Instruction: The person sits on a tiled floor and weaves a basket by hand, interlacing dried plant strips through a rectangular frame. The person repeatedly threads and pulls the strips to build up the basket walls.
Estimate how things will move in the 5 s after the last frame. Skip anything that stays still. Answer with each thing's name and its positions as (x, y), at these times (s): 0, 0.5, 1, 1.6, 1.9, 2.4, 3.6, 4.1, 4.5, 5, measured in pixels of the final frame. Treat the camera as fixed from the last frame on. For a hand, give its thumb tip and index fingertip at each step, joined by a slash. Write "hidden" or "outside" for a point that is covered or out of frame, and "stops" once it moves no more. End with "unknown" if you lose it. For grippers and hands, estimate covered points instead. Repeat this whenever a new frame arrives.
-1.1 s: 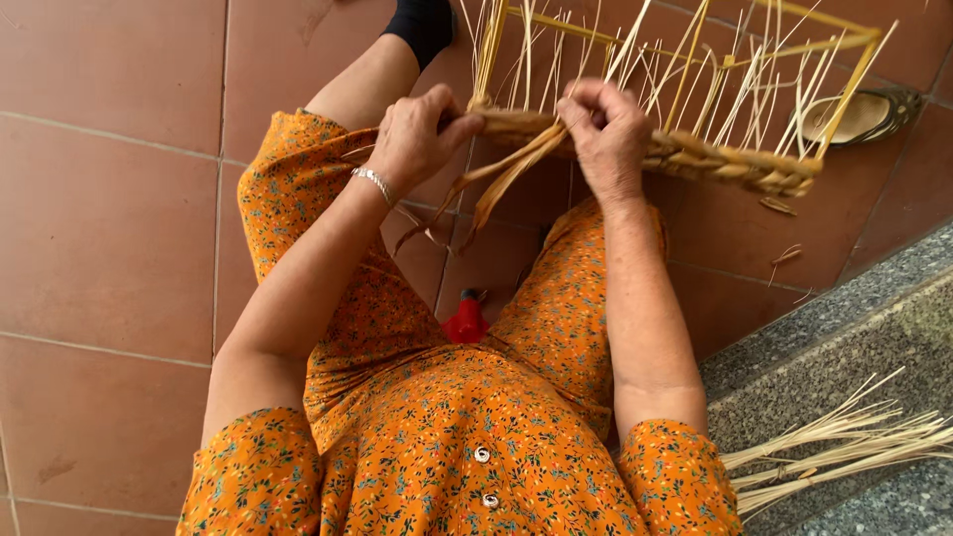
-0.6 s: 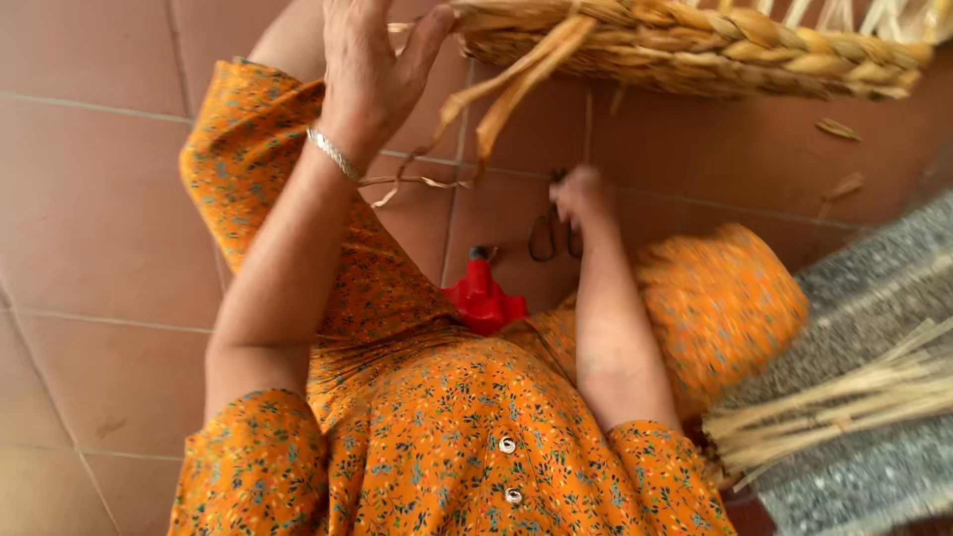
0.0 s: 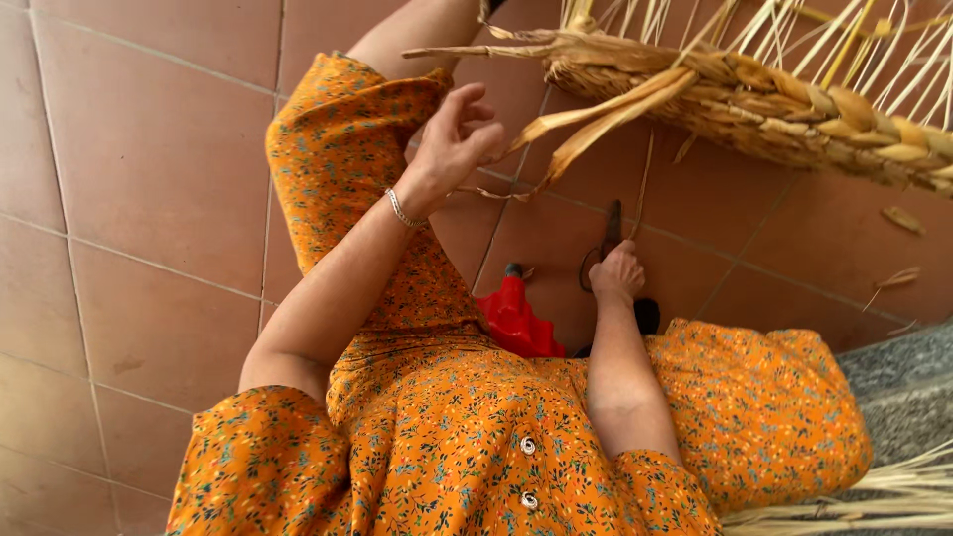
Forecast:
woven basket with yellow rectangular frame: (759, 82) (759, 82) (759, 82) (759, 82) (759, 82) (759, 82) (840, 183) (868, 180) (852, 184) (854, 185)
black metal scissors: (608, 250) (621, 224) (563, 155) (553, 115) (627, 212) (594, 258) (610, 278) hidden hidden hidden
thin brown piece of dried strip: (439, 52) (438, 6) outside outside outside outside stops
left hand: (500, 124)/(482, 81) outside outside outside outside (592, 151)/(577, 94) (578, 205)/(591, 186) (599, 172)/(622, 140) (616, 165)/(613, 145) (608, 149)/(596, 143)
right hand: (598, 256)/(630, 235) (595, 204)/(621, 206) (618, 181)/(545, 137) (597, 97)/(537, 102) (615, 192)/(629, 171) (576, 253)/(603, 242) (950, 251)/outside (732, 160)/(764, 130) (724, 146)/(754, 131) (702, 150)/(704, 139)

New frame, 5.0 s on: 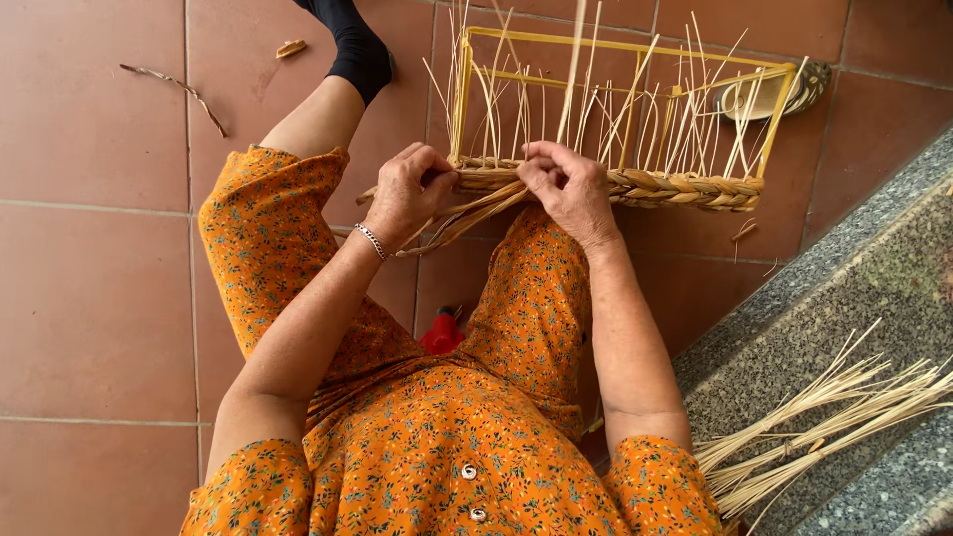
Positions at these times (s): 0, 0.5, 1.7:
left hand: (460, 170)/(449, 168) (452, 178)/(455, 172) (497, 150)/(494, 148)
right hand: (525, 153)/(525, 147) (521, 138)/(530, 113) (516, 164)/(512, 159)

